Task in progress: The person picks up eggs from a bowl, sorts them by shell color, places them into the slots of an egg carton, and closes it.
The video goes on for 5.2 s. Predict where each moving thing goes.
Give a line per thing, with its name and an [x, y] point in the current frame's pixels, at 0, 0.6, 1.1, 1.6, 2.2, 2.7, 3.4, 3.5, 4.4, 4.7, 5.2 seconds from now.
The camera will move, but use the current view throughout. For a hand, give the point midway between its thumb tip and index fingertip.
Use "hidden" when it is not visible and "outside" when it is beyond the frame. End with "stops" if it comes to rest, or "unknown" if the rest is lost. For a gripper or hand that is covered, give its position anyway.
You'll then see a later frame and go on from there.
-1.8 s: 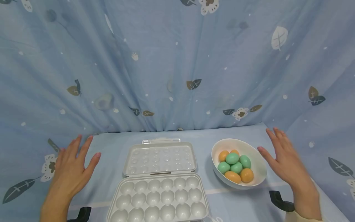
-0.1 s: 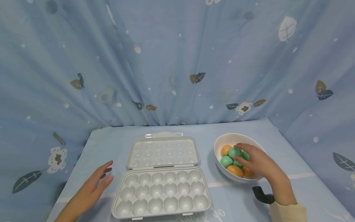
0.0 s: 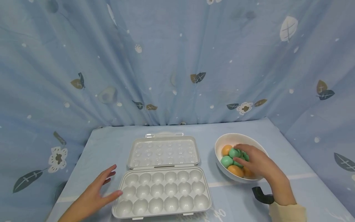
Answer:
green egg: [235, 153] [233, 154] [232, 154] [232, 156] [230, 156] [226, 150] [188, 150] [184, 151] [134, 174] [130, 179] [130, 180]
left hand: [118, 177] [119, 190] [121, 192] [120, 194] stops
right hand: [232, 154] [228, 155] [228, 155] [228, 152] [228, 159] [224, 150] [186, 151] [181, 152] [129, 176] [126, 180] [126, 182]

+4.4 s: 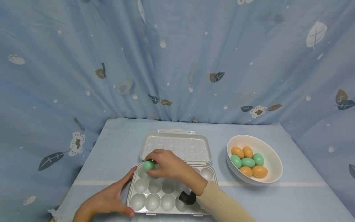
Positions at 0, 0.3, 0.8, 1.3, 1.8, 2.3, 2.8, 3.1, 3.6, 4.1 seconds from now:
green egg: [149, 166] [144, 170] stops
right hand: [145, 168] [140, 171] [140, 173] [144, 168] [158, 158] [179, 156] [203, 150] [216, 149] [233, 152] [236, 157]

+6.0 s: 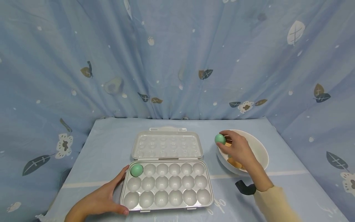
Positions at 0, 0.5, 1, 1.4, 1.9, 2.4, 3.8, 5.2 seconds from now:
green egg: [220, 139] [199, 140] [178, 147] [165, 154] [154, 162] [151, 167] [149, 170] [149, 169]
right hand: [217, 140] [196, 140] [174, 148] [161, 154] [150, 163] [147, 168] [147, 167] [181, 149]

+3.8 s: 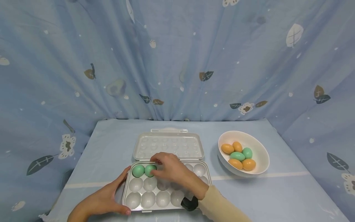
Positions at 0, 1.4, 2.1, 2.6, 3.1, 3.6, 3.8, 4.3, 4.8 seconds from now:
green egg: [237, 157] [237, 157] [237, 157] [237, 157] [237, 157] [237, 157] [237, 157] [236, 155] [228, 154]
right hand: [149, 167] [182, 150] [206, 147] [221, 147] [232, 149] [237, 152] [237, 154] [236, 155] [227, 156]

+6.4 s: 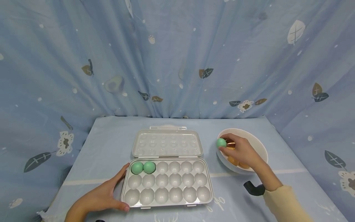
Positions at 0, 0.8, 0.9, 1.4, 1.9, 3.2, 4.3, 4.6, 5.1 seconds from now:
green egg: [221, 144] [198, 146] [195, 146] [181, 151] [169, 159] [162, 167] stops
right hand: [218, 145] [195, 148] [193, 148] [177, 153] [166, 162] [159, 168] [183, 151] [196, 147] [217, 145]

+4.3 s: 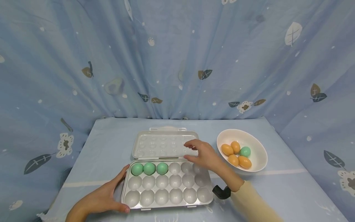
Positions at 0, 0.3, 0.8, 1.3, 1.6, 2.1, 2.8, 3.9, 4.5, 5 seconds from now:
green egg: [245, 152] [245, 152] [245, 152] [245, 152] [245, 152] [245, 152] [244, 151] [241, 152] [243, 150] [237, 143]
right hand: [183, 152] [195, 147] [216, 145] [233, 147] [238, 148] [240, 152] [240, 153] [238, 154] [239, 152] [234, 144]

